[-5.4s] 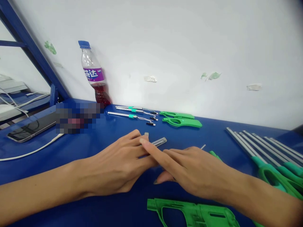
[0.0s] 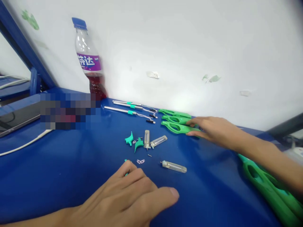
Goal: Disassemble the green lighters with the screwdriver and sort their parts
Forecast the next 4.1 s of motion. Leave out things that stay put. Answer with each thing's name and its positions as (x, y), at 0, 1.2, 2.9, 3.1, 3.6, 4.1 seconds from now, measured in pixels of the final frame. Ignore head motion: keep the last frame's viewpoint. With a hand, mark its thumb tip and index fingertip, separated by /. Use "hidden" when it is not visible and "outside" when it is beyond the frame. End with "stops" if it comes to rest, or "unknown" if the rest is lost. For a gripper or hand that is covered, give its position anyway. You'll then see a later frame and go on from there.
small red-handled screwdriver: hidden (188, 160) (219, 208) hidden hidden hidden
green long-neck lighter: hidden hidden outside (130, 222) (143, 216) (142, 223)
clear gas tank: (174, 166) (145, 143) (145, 150) stops
right hand: (189, 132)/(188, 126) (151, 149)/(148, 134) outside unknown

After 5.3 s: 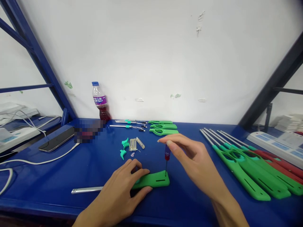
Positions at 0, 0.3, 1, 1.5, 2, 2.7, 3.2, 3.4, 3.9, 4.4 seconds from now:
right hand: (167, 142)/(159, 141) (169, 141)/(160, 142) (167, 143)/(161, 144) (165, 144)/(161, 142) (166, 143)/(159, 140) (166, 145)/(156, 140) (162, 149)/(154, 143) (162, 150)/(154, 143) (164, 149)/(152, 138) (163, 150)/(153, 145)

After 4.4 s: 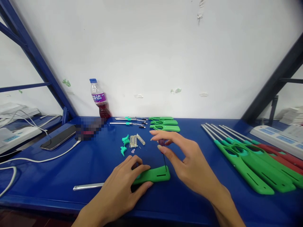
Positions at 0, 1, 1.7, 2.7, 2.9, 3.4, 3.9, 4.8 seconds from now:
small red-handled screwdriver: (163, 150) (167, 139) (175, 159) (167, 163) (164, 164) (175, 157) (165, 169) (182, 159)
green long-neck lighter: (136, 178) (136, 178) (136, 178) (138, 178) (137, 178) (136, 177) (135, 178) (143, 160)
teal plastic trigger: hidden hidden hidden hidden hidden (140, 175) (139, 175) (147, 161)
left hand: (149, 181)/(151, 170) (148, 180)/(151, 169) (149, 179)/(152, 169) (144, 175)/(151, 170) (138, 172)/(147, 174) (126, 150)/(127, 147) (121, 186)/(123, 182) (128, 164)/(137, 166)
right hand: (162, 146)/(152, 141) (165, 142)/(156, 129) (165, 168)/(166, 170) (148, 165)/(150, 170) (143, 168)/(146, 172) (155, 152)/(154, 158) (154, 186)/(155, 172) (166, 161)/(160, 158)

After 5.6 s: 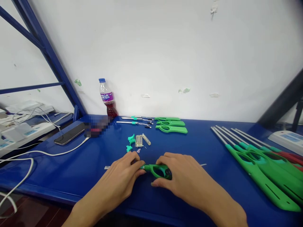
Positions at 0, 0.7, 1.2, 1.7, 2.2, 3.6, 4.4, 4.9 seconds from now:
small red-handled screwdriver: (169, 173) (165, 175) (162, 175) (186, 156) (185, 169) (181, 174) (178, 177) (178, 184)
green long-neck lighter: (155, 170) (151, 169) (150, 169) (150, 175) (153, 177) (154, 180) stops
green lighter cover half: hidden hidden hidden (175, 147) (204, 162) stops
clear gas tank: hidden hidden hidden (173, 171) (173, 172) (167, 175) (166, 179) (165, 181)
teal plastic trigger: hidden hidden hidden (155, 174) (156, 175) (143, 159) stops
left hand: (142, 168)/(146, 171) (141, 169)/(145, 170) (141, 169)/(143, 171) (136, 171)/(140, 171) (148, 170)/(151, 172) (153, 172)/(160, 172) (151, 171)/(152, 179) (152, 172)/(154, 180)
right hand: (152, 182)/(155, 169) (152, 172)/(155, 173) (151, 170)/(154, 172) (167, 150)/(172, 149) (176, 175)/(171, 171) (169, 177)/(166, 177) (166, 179)/(169, 186) (167, 182)/(169, 186)

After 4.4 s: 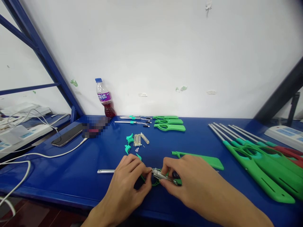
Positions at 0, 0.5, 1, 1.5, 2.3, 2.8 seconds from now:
small red-handled screwdriver: (176, 175) (176, 181) (190, 181) (178, 179) (173, 158) (179, 169)
green long-neck lighter: (152, 178) (152, 178) (153, 178) (151, 179) (150, 176) (147, 174)
clear gas tank: (164, 177) (163, 178) (172, 176) (164, 176) (160, 157) (161, 157)
left hand: (149, 170)/(150, 178) (150, 171)/(152, 178) (150, 172)/(159, 165) (148, 171)/(155, 173) (132, 153)/(136, 150) (136, 155)/(137, 157)
right hand: (164, 177)/(167, 183) (165, 179)/(167, 183) (174, 180)/(174, 181) (169, 178)/(164, 181) (163, 156)/(162, 155) (172, 182)/(168, 171)

